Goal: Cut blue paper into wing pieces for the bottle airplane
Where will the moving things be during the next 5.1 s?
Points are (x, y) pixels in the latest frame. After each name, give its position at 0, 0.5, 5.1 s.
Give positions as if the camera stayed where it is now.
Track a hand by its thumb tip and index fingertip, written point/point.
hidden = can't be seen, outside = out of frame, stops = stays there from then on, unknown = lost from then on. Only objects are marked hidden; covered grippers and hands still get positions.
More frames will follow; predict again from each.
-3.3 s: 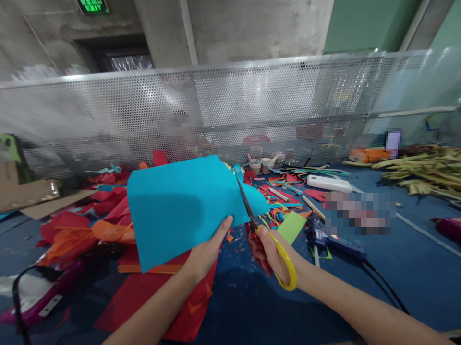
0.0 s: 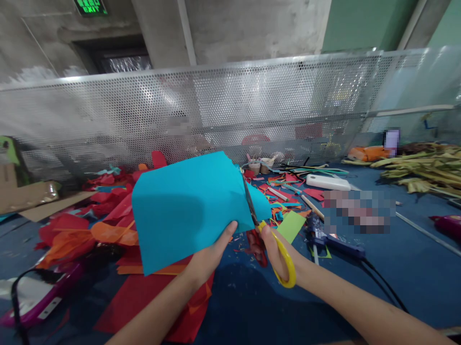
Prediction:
blue paper sheet: (193, 208) hidden (200, 192)
right hand: (259, 225)/(256, 249) (259, 222)/(254, 245) (248, 220)/(256, 242)

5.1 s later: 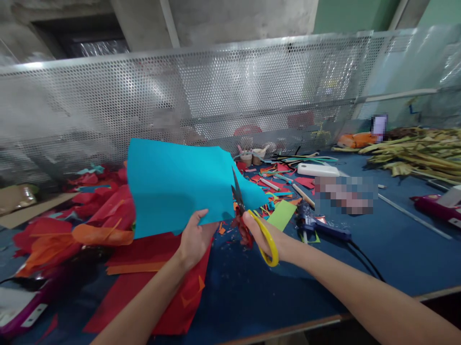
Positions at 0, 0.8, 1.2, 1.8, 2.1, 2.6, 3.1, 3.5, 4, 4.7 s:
blue paper sheet: (187, 187) (197, 186) (180, 185) (185, 181) (196, 182) (196, 183) (198, 185) stops
scissors with yellow and red handles: (247, 217) (250, 211) (249, 214) (253, 215) (253, 210) stops
left hand: (211, 207)/(223, 207) (225, 210)/(222, 198) (214, 205)/(210, 202) (216, 204)/(213, 198) (220, 208)/(218, 197) (224, 210)/(222, 198) (225, 212)/(223, 200) (226, 211)/(224, 199) stops
right hand: (237, 213)/(247, 234) (244, 206)/(249, 230) (246, 204)/(243, 233) (245, 199)/(249, 235) (249, 195)/(246, 231) (250, 199)/(247, 228) (249, 200)/(255, 227) stops

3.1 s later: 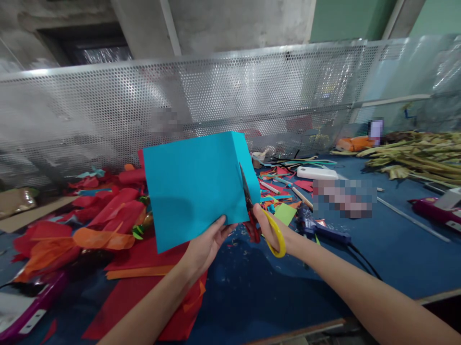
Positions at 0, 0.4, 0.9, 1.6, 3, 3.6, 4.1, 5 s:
left hand: (226, 215)/(224, 204) (227, 215)/(225, 202) (229, 215)/(228, 206) (230, 215)/(228, 204) (230, 214)/(227, 201) (230, 215)/(228, 203) (230, 215)/(227, 202) (233, 216)/(231, 213)

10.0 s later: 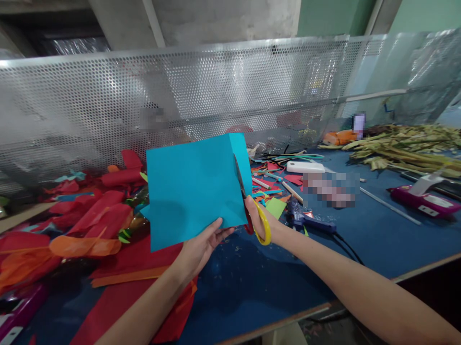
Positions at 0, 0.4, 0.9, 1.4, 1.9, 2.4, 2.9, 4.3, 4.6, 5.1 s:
left hand: (226, 217)/(224, 211) (226, 218)/(223, 209) (227, 217)/(224, 207) (227, 217)/(224, 206) (227, 217)/(224, 206) (226, 217)/(224, 206) (226, 217)/(224, 210) (227, 220)/(225, 217) (228, 220)/(225, 219) (229, 220)/(224, 222)

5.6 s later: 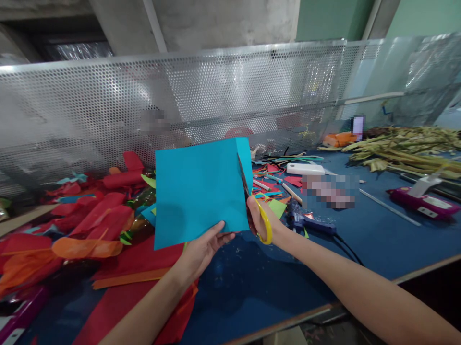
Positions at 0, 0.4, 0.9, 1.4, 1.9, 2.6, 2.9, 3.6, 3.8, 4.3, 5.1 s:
left hand: (230, 221)/(226, 222) (231, 222)/(225, 225) (231, 222)/(226, 225) (231, 222)/(226, 222) (231, 222)/(227, 218) (230, 225)/(227, 224) (230, 225)/(227, 224) (231, 226)/(229, 225) (230, 225)/(228, 224) (230, 225)/(228, 224) (232, 225)/(232, 213)
right hand: (244, 196)/(250, 218) (245, 196)/(250, 217) (246, 195)/(250, 215) (246, 195)/(249, 216) (244, 195)/(249, 219) (247, 194)/(251, 211) stops

